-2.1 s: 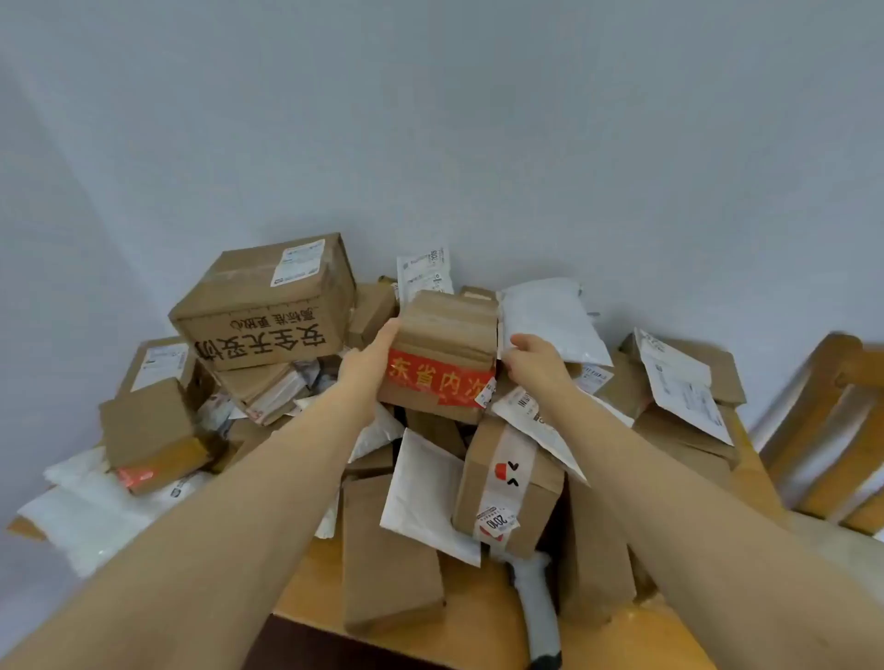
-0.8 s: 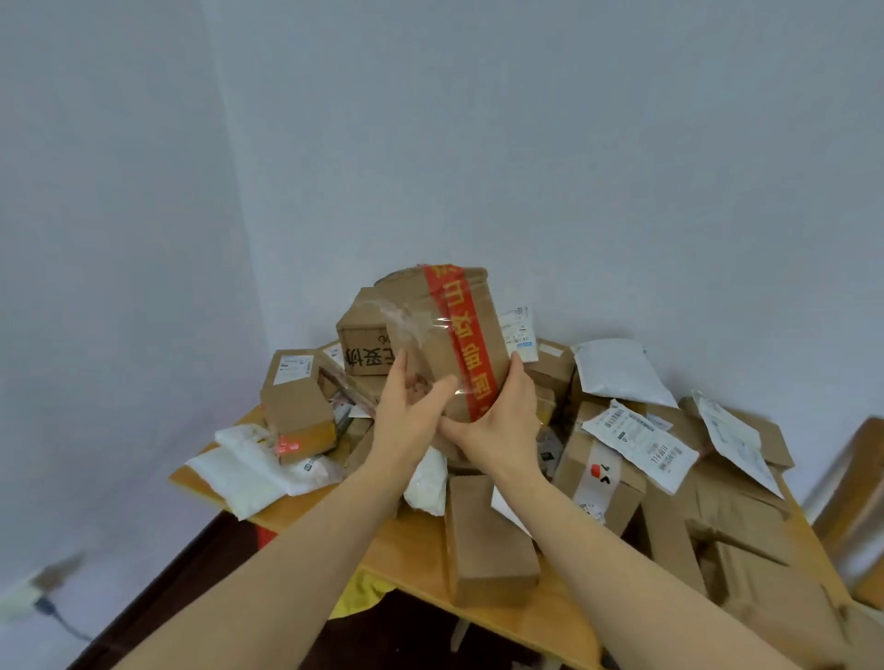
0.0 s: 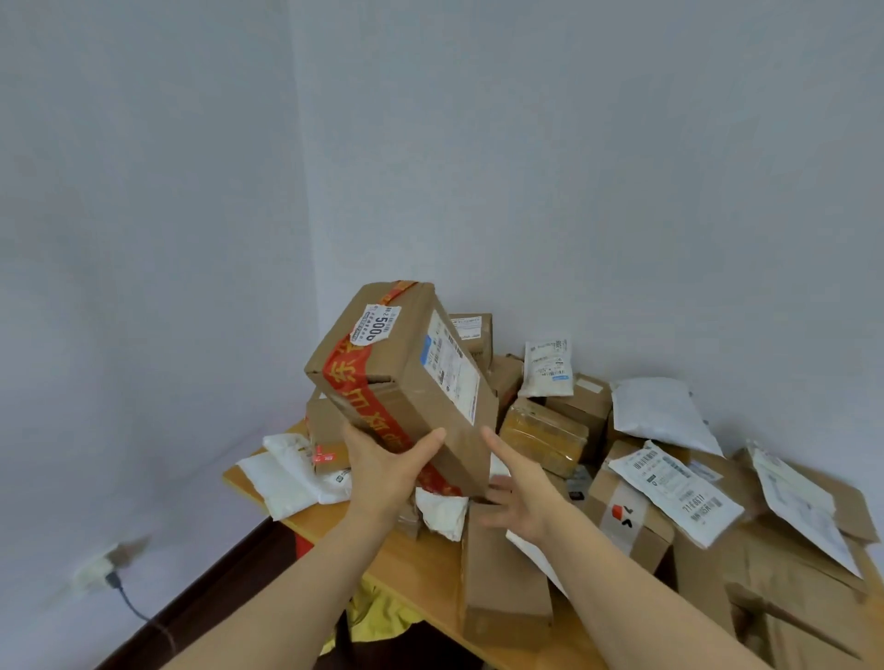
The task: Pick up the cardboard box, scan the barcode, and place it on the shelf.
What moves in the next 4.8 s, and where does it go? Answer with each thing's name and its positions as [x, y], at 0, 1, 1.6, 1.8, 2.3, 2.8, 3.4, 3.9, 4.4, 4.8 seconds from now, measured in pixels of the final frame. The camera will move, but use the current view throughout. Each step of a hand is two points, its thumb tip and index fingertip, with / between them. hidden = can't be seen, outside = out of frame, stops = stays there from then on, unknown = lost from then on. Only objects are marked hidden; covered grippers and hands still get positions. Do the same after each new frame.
cardboard box with red tape, labeled 5006: [403, 384] [410, 475] [477, 480] [501, 485] [498, 484] [495, 485] [497, 502] [533, 533] [594, 577] [630, 593]
grey corded barcode scanner: [632, 662] [632, 662] [632, 662] [632, 662] [628, 650] [627, 663] outside outside outside outside
left hand: [448, 435]/[382, 402] [396, 393]/[366, 452] [440, 476]/[445, 501] [470, 490]/[474, 517] [479, 478]/[486, 514] [472, 469]/[486, 504] [484, 492]/[495, 519] [521, 524]/[529, 556] [586, 570]/[593, 604] [629, 589]/[623, 612]
right hand: [477, 433]/[491, 451] [491, 449]/[489, 462] [682, 539]/[669, 549] [689, 619]/[668, 633] outside outside outside outside outside outside

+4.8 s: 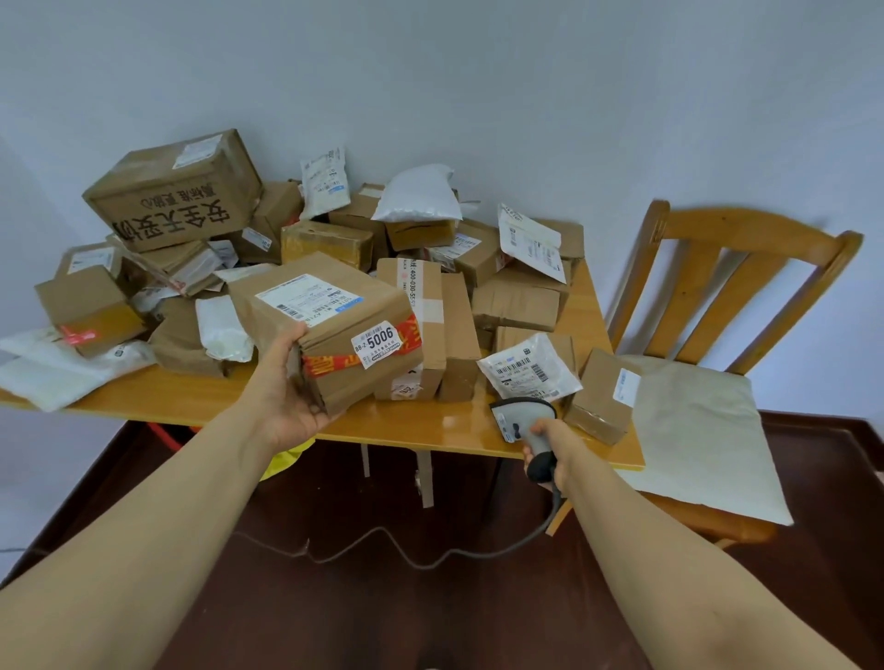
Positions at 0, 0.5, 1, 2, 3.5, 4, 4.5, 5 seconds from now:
cardboard box with red tape, labeled 5006: [329, 329] [311, 321] [140, 331] outside hidden hidden hidden hidden
grey corded barcode scanner: [530, 432] [528, 440] [336, 398] [234, 424] hidden hidden hidden hidden
left hand: [315, 323]/[336, 347] [308, 311]/[327, 339] [164, 316]/[202, 345] [10, 361]/[59, 390] unknown
right hand: [526, 436]/[525, 439] [505, 470]/[498, 463] [313, 428]/[309, 406] [199, 450]/[212, 441] unknown

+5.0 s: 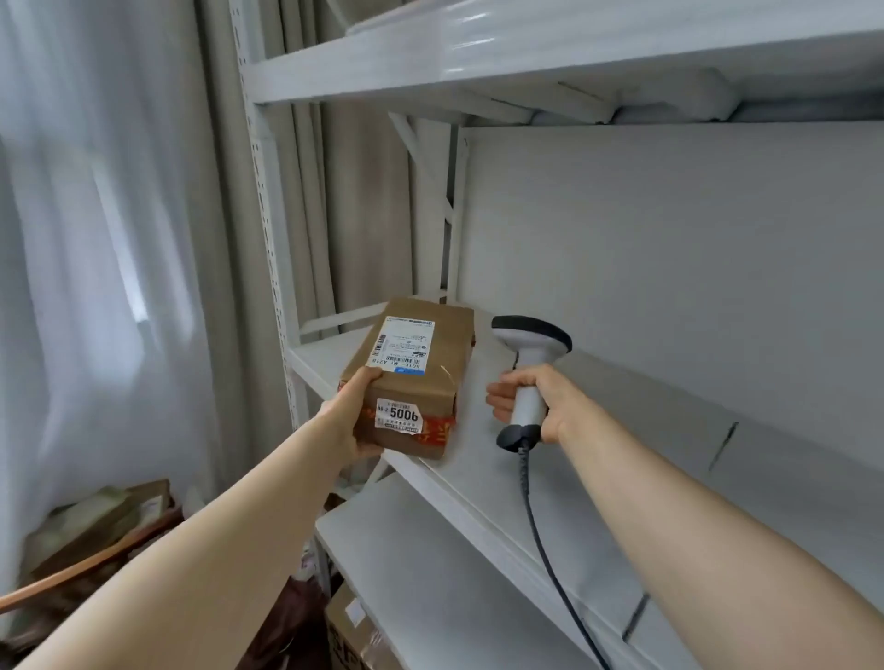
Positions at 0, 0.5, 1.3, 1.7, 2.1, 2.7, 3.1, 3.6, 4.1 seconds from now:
cardboard box with red tape, labeled 5006: [410, 373] [433, 338] [433, 297] [439, 308] hidden hidden hidden hidden hidden
grey corded barcode scanner: [528, 373] [526, 388] [555, 399] [675, 460] outside hidden hidden hidden hidden
left hand: [386, 370]/[383, 393] [411, 320]/[386, 358] [470, 376]/[448, 334] [596, 422]/[585, 368] outside unknown
right hand: [496, 388]/[493, 385] [499, 395]/[491, 395] [532, 405]/[525, 398] [632, 452]/[629, 447] outside unknown

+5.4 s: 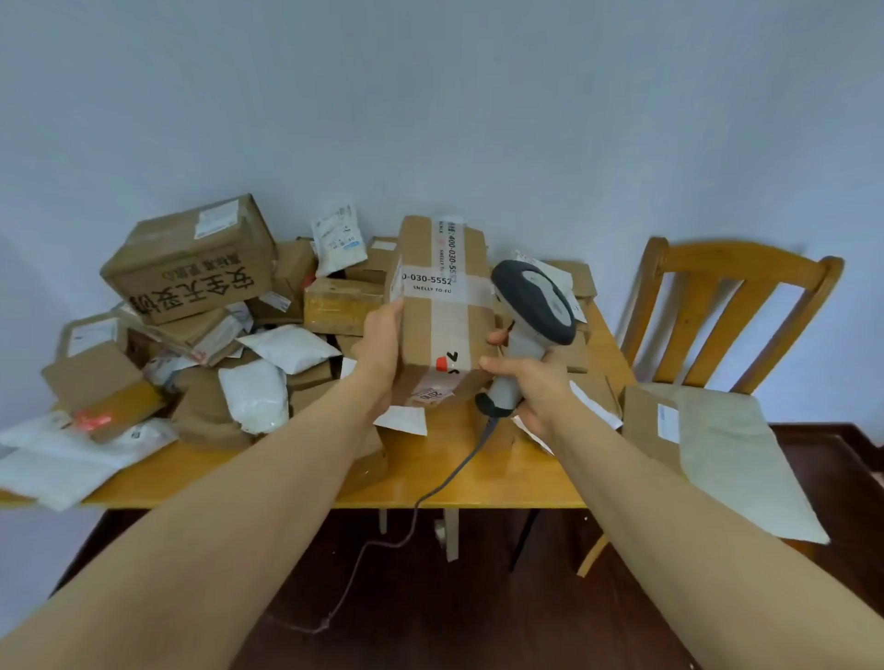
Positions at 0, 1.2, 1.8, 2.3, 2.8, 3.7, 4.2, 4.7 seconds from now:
cardboard box with white tape, labeled 2010: [441, 309] [247, 327] [16, 337] outside outside outside outside outside
grey corded barcode scanner: [525, 334] [393, 314] [253, 385] [176, 446] [163, 455] [101, 474] [167, 424] outside
left hand: [412, 294]/[423, 315] [122, 331]/[202, 353] outside/[15, 349] outside outside outside outside unknown
right hand: [476, 365]/[490, 345] [335, 318]/[342, 306] [194, 411]/[200, 391] [132, 487]/[145, 472] [114, 499]/[127, 487] [55, 517]/[66, 508] [107, 463]/[110, 445] outside

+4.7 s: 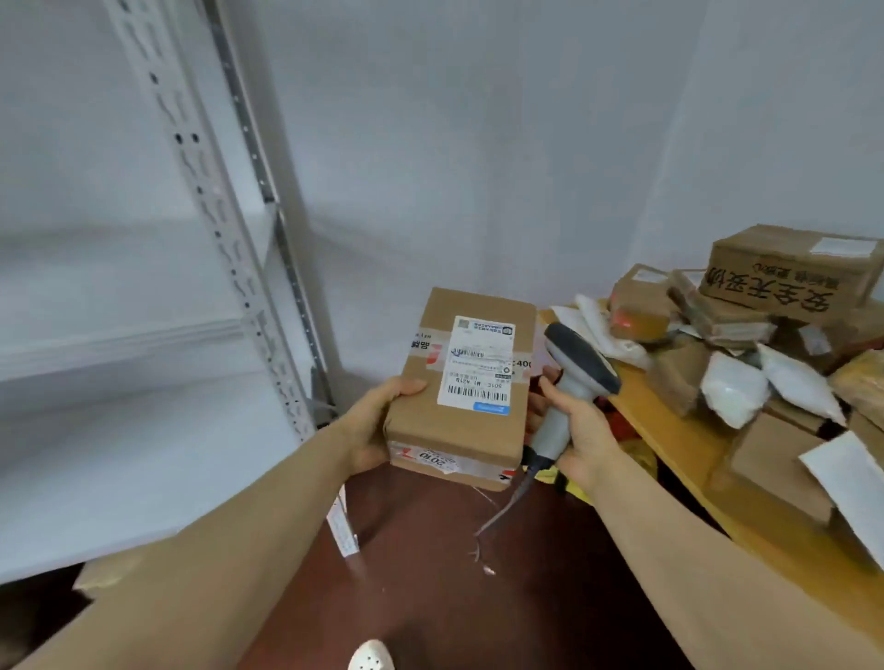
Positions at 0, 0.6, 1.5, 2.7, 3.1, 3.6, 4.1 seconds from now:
cardboard box with white tape, labeled 2010: [464, 384] outside outside outside outside outside outside
grey corded barcode scanner: [569, 390] outside outside outside outside outside outside
left hand: [428, 391]/[443, 395] outside outside outside outside outside outside
right hand: [532, 383]/[526, 376] outside outside outside outside outside outside

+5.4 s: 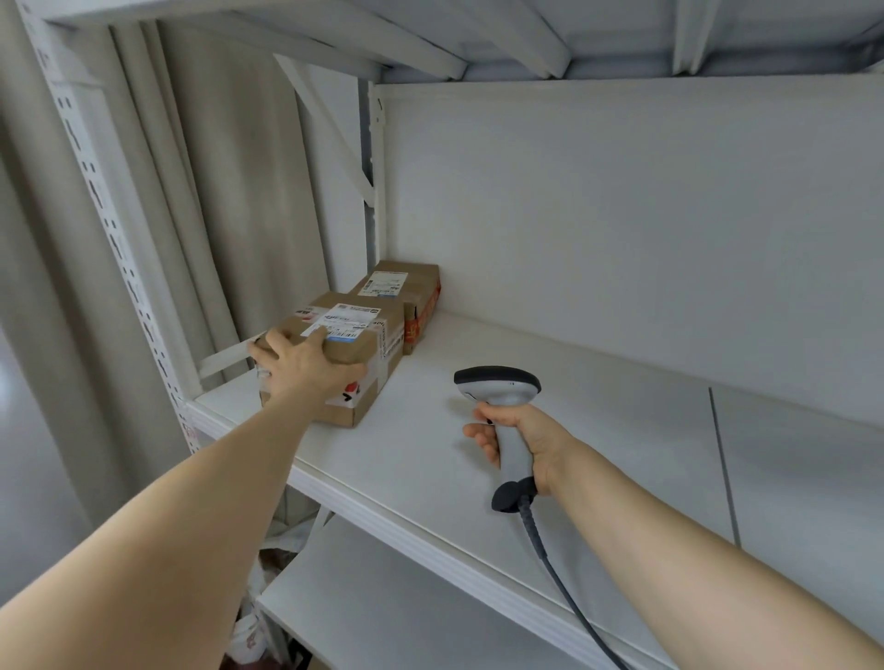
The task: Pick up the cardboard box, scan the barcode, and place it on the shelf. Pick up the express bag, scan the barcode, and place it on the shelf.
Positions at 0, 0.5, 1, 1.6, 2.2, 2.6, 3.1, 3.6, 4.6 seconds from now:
cardboard box with white tape, labeled 2010: [336, 354] [295, 346] [298, 352] [432, 381] hidden hidden hidden hidden hidden
grey corded barcode scanner: [504, 428] [504, 432] [552, 441] outside hidden hidden hidden hidden hidden
left hand: [361, 367]/[327, 335] [303, 366]/[306, 332] [382, 394]/[365, 335] [800, 584]/[766, 484] unknown
right hand: [471, 412]/[469, 421] [469, 416]/[469, 425] [517, 423]/[514, 427] outside unknown

